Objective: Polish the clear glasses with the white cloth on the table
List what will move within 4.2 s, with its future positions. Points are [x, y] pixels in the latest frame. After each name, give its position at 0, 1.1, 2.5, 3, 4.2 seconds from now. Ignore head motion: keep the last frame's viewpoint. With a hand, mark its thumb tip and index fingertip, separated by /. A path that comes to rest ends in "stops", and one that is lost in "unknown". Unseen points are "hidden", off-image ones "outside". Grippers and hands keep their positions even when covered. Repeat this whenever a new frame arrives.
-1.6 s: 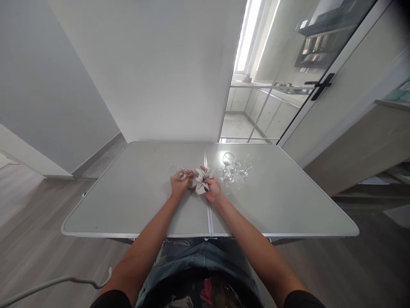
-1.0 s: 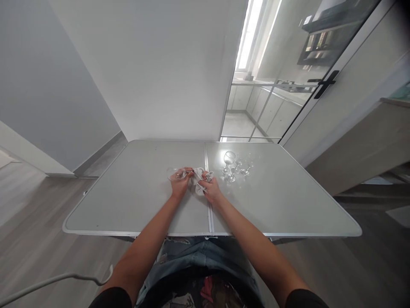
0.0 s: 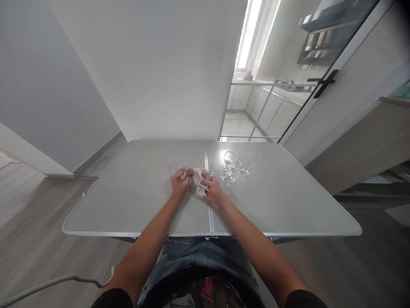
white cloth: [200, 181] [200, 185] [209, 182] [251, 193] [204, 186]
clear stemmed glass: [179, 172] [183, 173] [206, 171] [247, 179] [239, 176]
left hand: [191, 173]/[192, 171] [194, 173]/[193, 172] [200, 179]/[202, 178] [200, 176]/[201, 177] [199, 184]/[200, 188]
right hand: [201, 182]/[206, 177] [201, 182]/[204, 177] [202, 178]/[200, 175] [249, 182]/[249, 182] [203, 187]/[201, 186]

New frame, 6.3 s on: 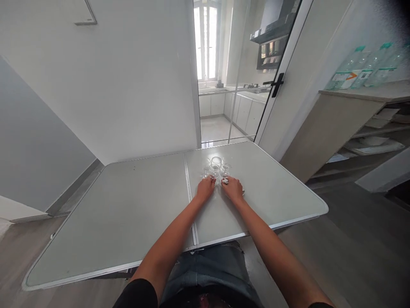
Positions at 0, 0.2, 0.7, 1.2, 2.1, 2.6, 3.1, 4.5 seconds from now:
white cloth: [225, 181] [224, 184] [163, 191] [150, 194] [176, 190] [231, 183] [230, 180] [162, 190]
clear stemmed glass: [224, 175] [222, 175] [154, 185] [141, 187] stops
clear stemmed glass: [209, 174] [201, 176] [139, 184] [130, 188] stops
clear stemmed glass: [209, 166] [209, 166] [209, 166] [209, 166] [209, 166] [207, 167] [196, 174] [130, 196]
clear stemmed glass: [226, 167] [226, 167] [226, 167] [226, 167] [226, 167] [228, 166] [227, 166] [158, 181]
left hand: [214, 179]/[214, 179] [200, 181]/[201, 180] [141, 188]/[142, 187] [133, 191]/[134, 191] [139, 197]/[133, 199] [209, 177]/[201, 172] [198, 179]/[198, 181] [137, 202]/[136, 203]
right hand: [223, 180]/[223, 179] [221, 182]/[220, 182] [160, 187]/[160, 188] [147, 191]/[148, 190] [176, 191]/[175, 189] [225, 175]/[233, 170] [227, 170]/[230, 169] [157, 187]/[159, 185]

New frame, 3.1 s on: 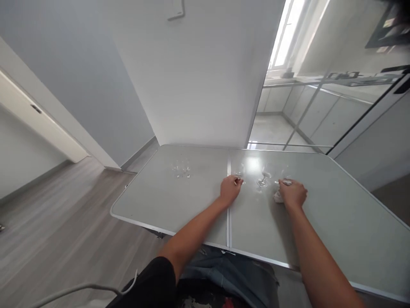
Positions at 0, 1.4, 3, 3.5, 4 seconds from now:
white cloth: [280, 193] [201, 179] [194, 183] [201, 190] [219, 210]
clear stemmed glass: [240, 174] [176, 174] stops
clear stemmed glass: [281, 176] [199, 168] stops
clear stemmed glass: [263, 177] [263, 177] [189, 175] stops
left hand: [241, 180]/[240, 182] [179, 181]/[178, 182] [192, 198]/[192, 202] unknown
right hand: [280, 180]/[284, 180] [198, 174]/[199, 172] [190, 185]/[192, 184] unknown

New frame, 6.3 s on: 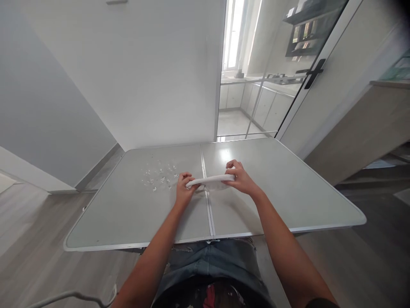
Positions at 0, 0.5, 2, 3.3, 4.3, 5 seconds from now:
clear stemmed glass: [167, 179] [167, 179] [205, 187] stops
left hand: [199, 182]/[197, 183] [181, 191]/[176, 190] [206, 194]/[201, 181] stops

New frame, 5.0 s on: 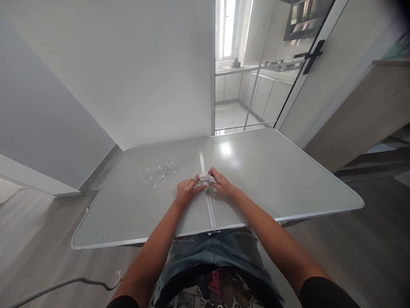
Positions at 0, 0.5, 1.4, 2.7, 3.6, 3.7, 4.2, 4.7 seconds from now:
white cloth: [207, 180] [210, 177] [211, 176] [208, 177] [216, 172] [218, 171] [212, 176] [208, 175]
left hand: [204, 186]/[199, 175] [204, 186]/[198, 175] [203, 185]/[200, 175] [201, 183]/[199, 174] [201, 183]/[198, 174] [201, 183]/[198, 174] [205, 187]/[203, 185] [204, 186]/[201, 188]
right hand: [213, 183]/[213, 178] [215, 181]/[216, 174] [216, 179]/[217, 177] [215, 183]/[217, 176] [219, 173]/[221, 168] [221, 171]/[221, 165] [218, 168]/[212, 171] unknown

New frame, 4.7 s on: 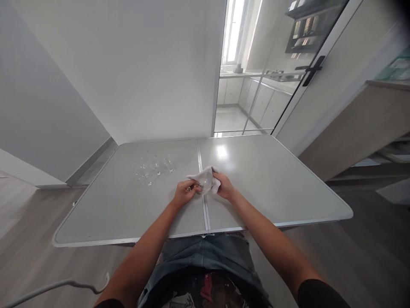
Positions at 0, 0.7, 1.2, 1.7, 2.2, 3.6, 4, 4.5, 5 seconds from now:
white cloth: [206, 176] [200, 175] [208, 177] [201, 171] [209, 174] [205, 173] [192, 171] [194, 175] [206, 175]
clear stemmed glass: [204, 182] [200, 181] [205, 181] [200, 175] [204, 180] [200, 175] [194, 175] [197, 178] [203, 179]
left hand: [201, 188]/[198, 189] [192, 185]/[194, 186] [201, 189]/[198, 187] [194, 179]/[192, 183] [202, 189]/[198, 187] [196, 181]/[195, 184] [188, 177]/[188, 181] [192, 183]/[191, 187] [201, 187]/[197, 184]

